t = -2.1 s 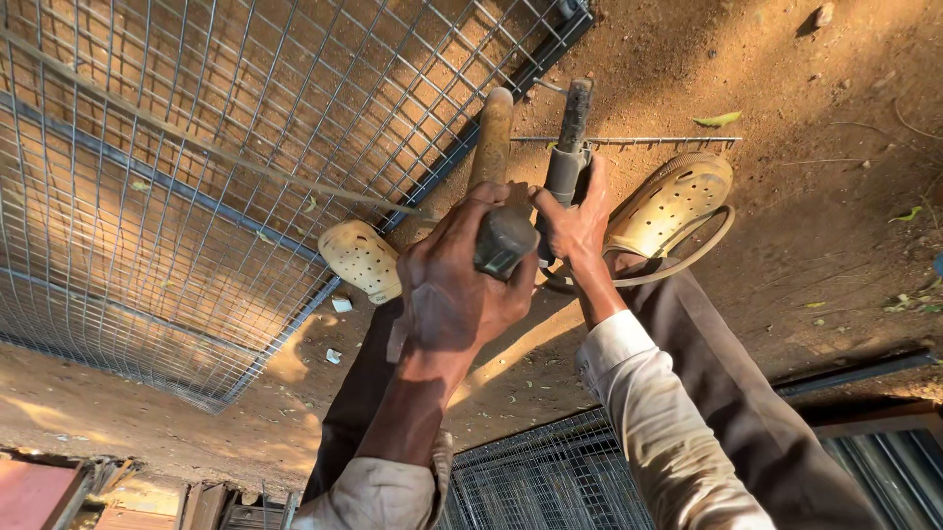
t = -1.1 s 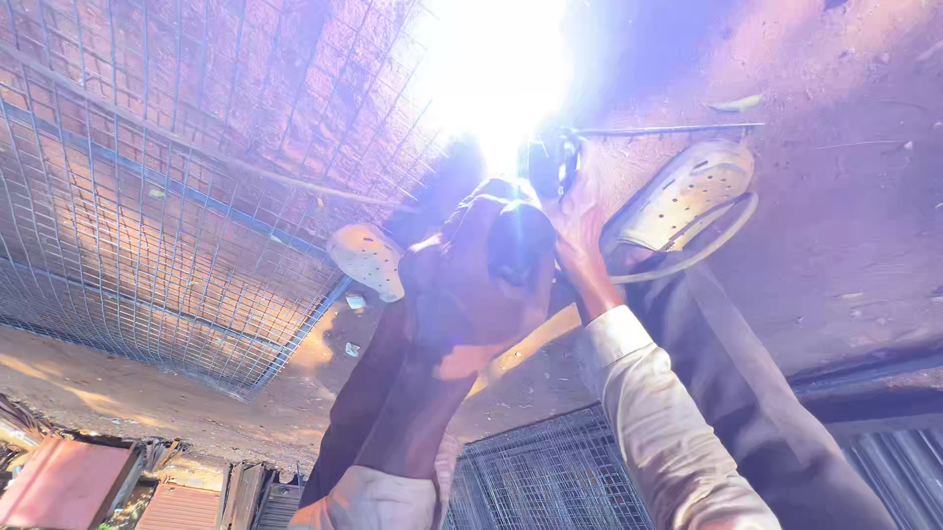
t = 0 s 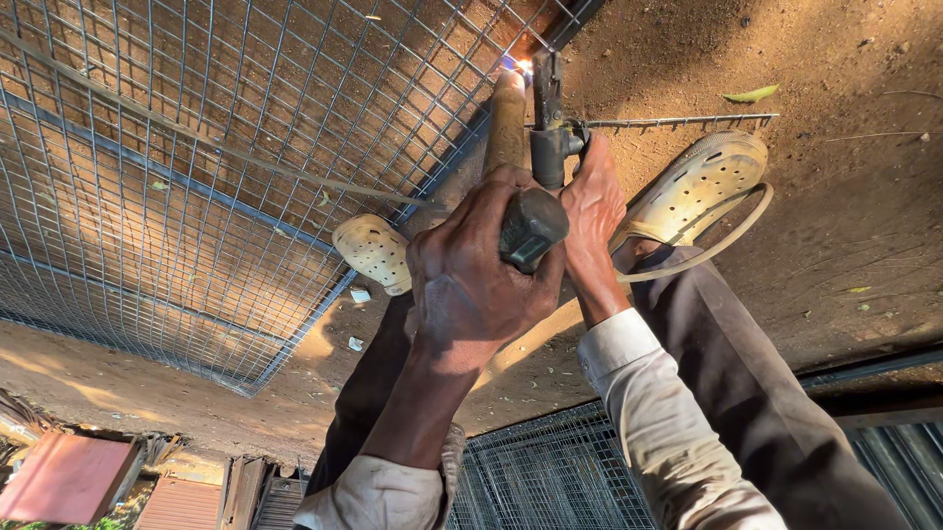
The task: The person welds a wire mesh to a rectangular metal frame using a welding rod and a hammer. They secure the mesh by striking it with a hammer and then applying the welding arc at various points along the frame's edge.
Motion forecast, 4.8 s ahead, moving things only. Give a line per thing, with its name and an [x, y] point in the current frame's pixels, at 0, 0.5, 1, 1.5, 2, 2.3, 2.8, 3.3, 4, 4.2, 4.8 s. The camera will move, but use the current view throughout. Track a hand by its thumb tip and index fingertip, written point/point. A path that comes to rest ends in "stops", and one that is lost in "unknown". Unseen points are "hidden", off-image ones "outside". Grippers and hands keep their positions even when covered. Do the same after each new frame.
wooden-handled hammer: [511, 165] [507, 171] [502, 183] [439, 230] [446, 227] [443, 226] [440, 229] [442, 226] [432, 235] [430, 238] [412, 266]
black electrode holder: [548, 140] [575, 144] [567, 163] [521, 190] [510, 190] [503, 191] [497, 190] [499, 186] [561, 193] [613, 164] [645, 376]
short welding rod stub: hidden [564, 60] [562, 89] [505, 122] [488, 127] [478, 132] hidden hidden [578, 113] [653, 54] [617, 303]
left hand: [559, 220]/[531, 179] [554, 236]/[521, 171] [547, 257]/[510, 186] [472, 290]/[439, 241] [484, 285]/[452, 231] [487, 285]/[456, 241] [481, 280]/[456, 245] [487, 279]/[453, 234] [471, 281]/[443, 238] [454, 278]/[435, 234] [426, 299]/[393, 229]
right hand: [552, 169]/[591, 138] [537, 174]/[591, 136] [531, 190]/[564, 170] [494, 216]/[535, 189] [488, 220]/[527, 190] [476, 219]/[521, 190] [473, 213]/[518, 188] [493, 206]/[527, 188] [518, 214]/[555, 171] [570, 185]/[619, 132] [620, 391]/[685, 360]

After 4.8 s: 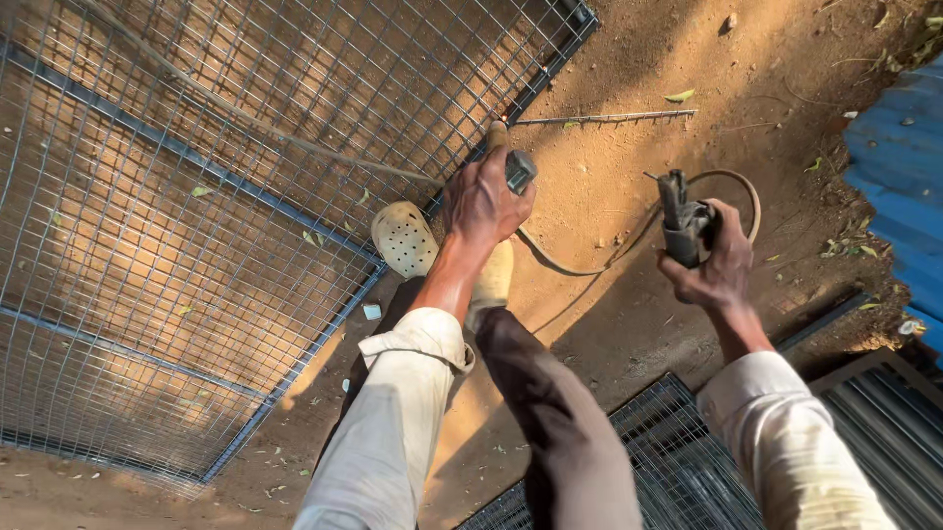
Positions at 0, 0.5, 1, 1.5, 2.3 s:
wooden-handled hammer: [511, 159] [509, 160] [475, 202] [456, 264] [459, 222]
black electrode holder: [681, 224] [574, 247] [522, 224] [556, 210] [502, 204]
short welding rod stub: [651, 175] [557, 194] [521, 173] [551, 151] [484, 157]
left hand: [522, 183]/[497, 133] [523, 168]/[514, 161] [484, 224]/[468, 200] [475, 289]/[464, 262] [478, 253]/[468, 250]
right hand: [665, 246]/[706, 198] [569, 256]/[559, 230] [517, 239]/[501, 196] [541, 221]/[554, 194] [485, 217]/[509, 184]

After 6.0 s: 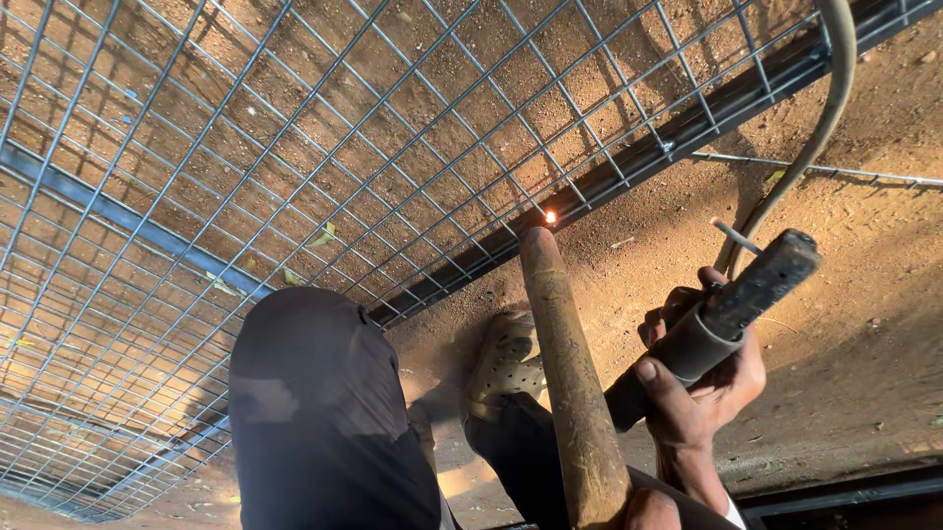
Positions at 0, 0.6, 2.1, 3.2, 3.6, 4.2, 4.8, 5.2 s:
wooden-handled hammer: [572, 390] [497, 463] [453, 468] [445, 464] [454, 462] outside outside outside
black electrode holder: [704, 336] [620, 343] [504, 345] [504, 347] [551, 359] outside outside [646, 509]
short welding rod stub: [735, 236] [620, 244] hidden hidden [547, 279] hidden hidden [670, 466]
left hand: [673, 493]/[646, 501] outside [493, 495]/outside outside outside outside outside outside
right hand: [650, 356]/[709, 280] [582, 365]/[624, 299] [474, 365]/[522, 316] [478, 365]/[520, 319] [520, 377]/[556, 316] outside/[811, 466] outside [613, 520]/[656, 483]

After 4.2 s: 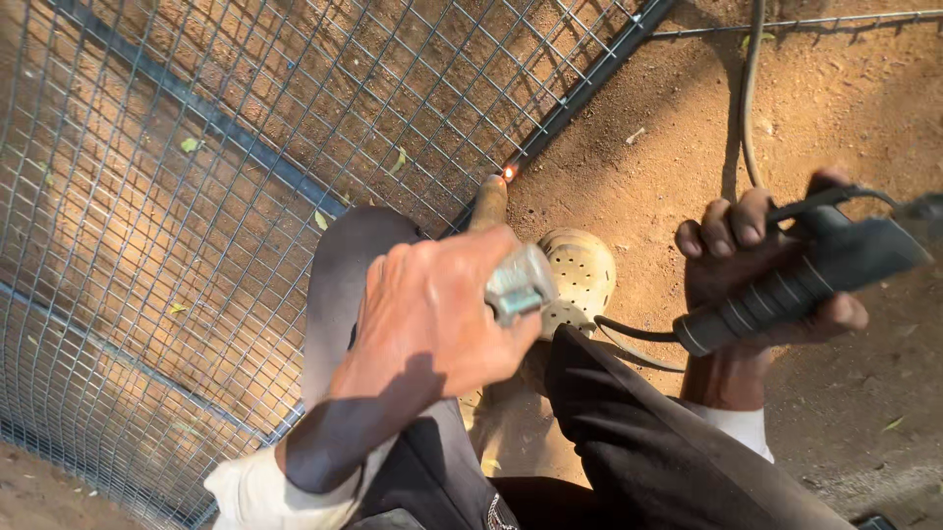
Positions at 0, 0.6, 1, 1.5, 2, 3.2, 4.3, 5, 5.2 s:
wooden-handled hammer: [501, 247] [546, 215] [511, 229] [405, 321] [445, 301] [446, 285] [455, 297] [444, 289] [443, 289]
black electrode holder: [810, 283] outside [705, 363] [531, 315] [499, 283] [485, 290] [497, 291] [498, 286] [596, 295]
short welding rod stub: hidden hidden [712, 244] [531, 235] hidden hidden hidden hidden [618, 223]
left hand: [529, 306]/[510, 278] [525, 313]/[518, 240] [491, 336]/[474, 285] [415, 397]/[394, 362] [442, 364]/[427, 341] [457, 324]/[458, 261] [460, 335]/[451, 295] [453, 345]/[435, 300] [451, 349]/[450, 281]
right hand: [847, 308]/[820, 199] [749, 447]/[828, 392] [671, 378]/[711, 337] [515, 327]/[532, 292] [487, 309]/[514, 266] [468, 310]/[503, 265] [470, 305]/[499, 266] [480, 315]/[505, 264] [576, 329]/[558, 259]

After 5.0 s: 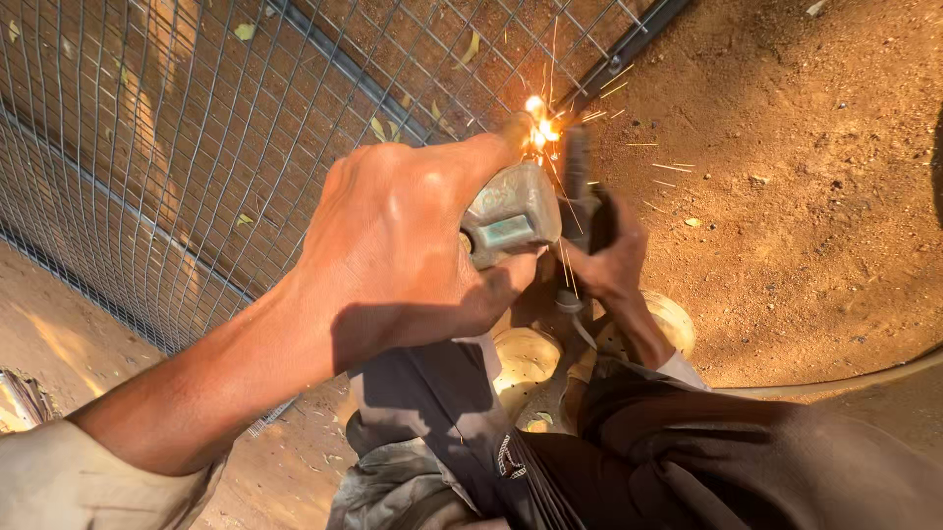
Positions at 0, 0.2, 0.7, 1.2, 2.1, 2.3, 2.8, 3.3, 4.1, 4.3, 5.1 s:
wooden-handled hammer: [511, 194] [511, 188] [506, 156] [542, 300] [497, 321] [497, 321] [497, 321] [497, 321] [497, 321] [497, 321] [464, 347]
black electrode holder: [578, 213] [713, 228] [858, 255] [744, 292] [755, 350] [738, 363] [596, 294] [609, 305] [890, 364] [873, 358] [890, 410]
long welding rod: hidden hidden [341, 63] [341, 63] outside outside outside [284, 471] [710, 204] [689, 184] [797, 148]
short welding rod stub: hidden [766, 130] [712, 86] stops
left hand: [516, 252]/[498, 190] [512, 256]/[522, 159] [490, 263]/[460, 222] [474, 393]/[487, 373] outside outside [268, 273]/[361, 325] [346, 278]/[413, 326] [456, 374]/[465, 338] [465, 376]/[485, 341] [435, 402]/[461, 336]
right hand: [551, 246]/[589, 188] [678, 269]/[665, 179] [794, 263]/[845, 231] [701, 294]/[746, 253] [724, 365]/[738, 295] [691, 379]/[706, 298] [558, 327]/[572, 296] [565, 330]/[587, 292] [864, 368]/[864, 293] [836, 366]/[832, 293] [895, 382]/outside

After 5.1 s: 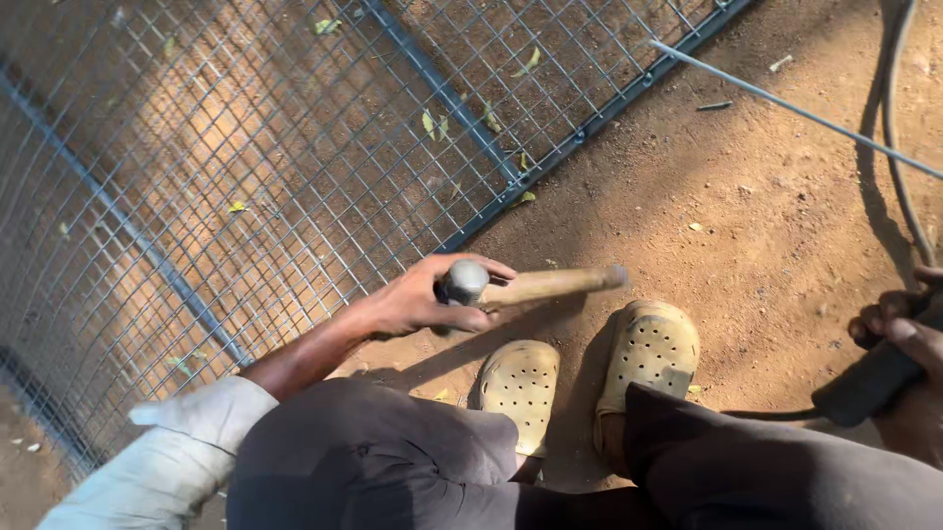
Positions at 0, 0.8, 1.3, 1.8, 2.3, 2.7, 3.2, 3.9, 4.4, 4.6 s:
wooden-handled hammer: [519, 287] [499, 211] [512, 161] [514, 134] [504, 157] [499, 168] [495, 167] [496, 169] stops
black electrode holder: [891, 368] [894, 340] [874, 306] [857, 251] [831, 230] [844, 249] [855, 280] [850, 281] [857, 267] [860, 252]
long welding rod: [803, 112] [718, 218] [683, 210] [666, 169] [650, 159] [652, 184] [657, 218] [663, 218] [671, 208] [669, 198]
left hand: [497, 325]/[516, 276] [498, 252]/[496, 222] [507, 209]/[495, 186] [520, 176]/[512, 131] [508, 202]/[510, 185] [498, 222]/[493, 211] [501, 227]/[491, 214] [501, 242]/[495, 206] [508, 227]/[498, 206] [503, 238]/[499, 214]
right hand: [890, 336]/[921, 303] [827, 386]/[845, 360] [821, 359]/[851, 284] [805, 291]/[861, 218] [787, 272]/[832, 190] [796, 295]/[837, 210] [819, 327]/[858, 281] [817, 339]/[850, 300] [820, 329]/[846, 264] [823, 319]/[839, 241]

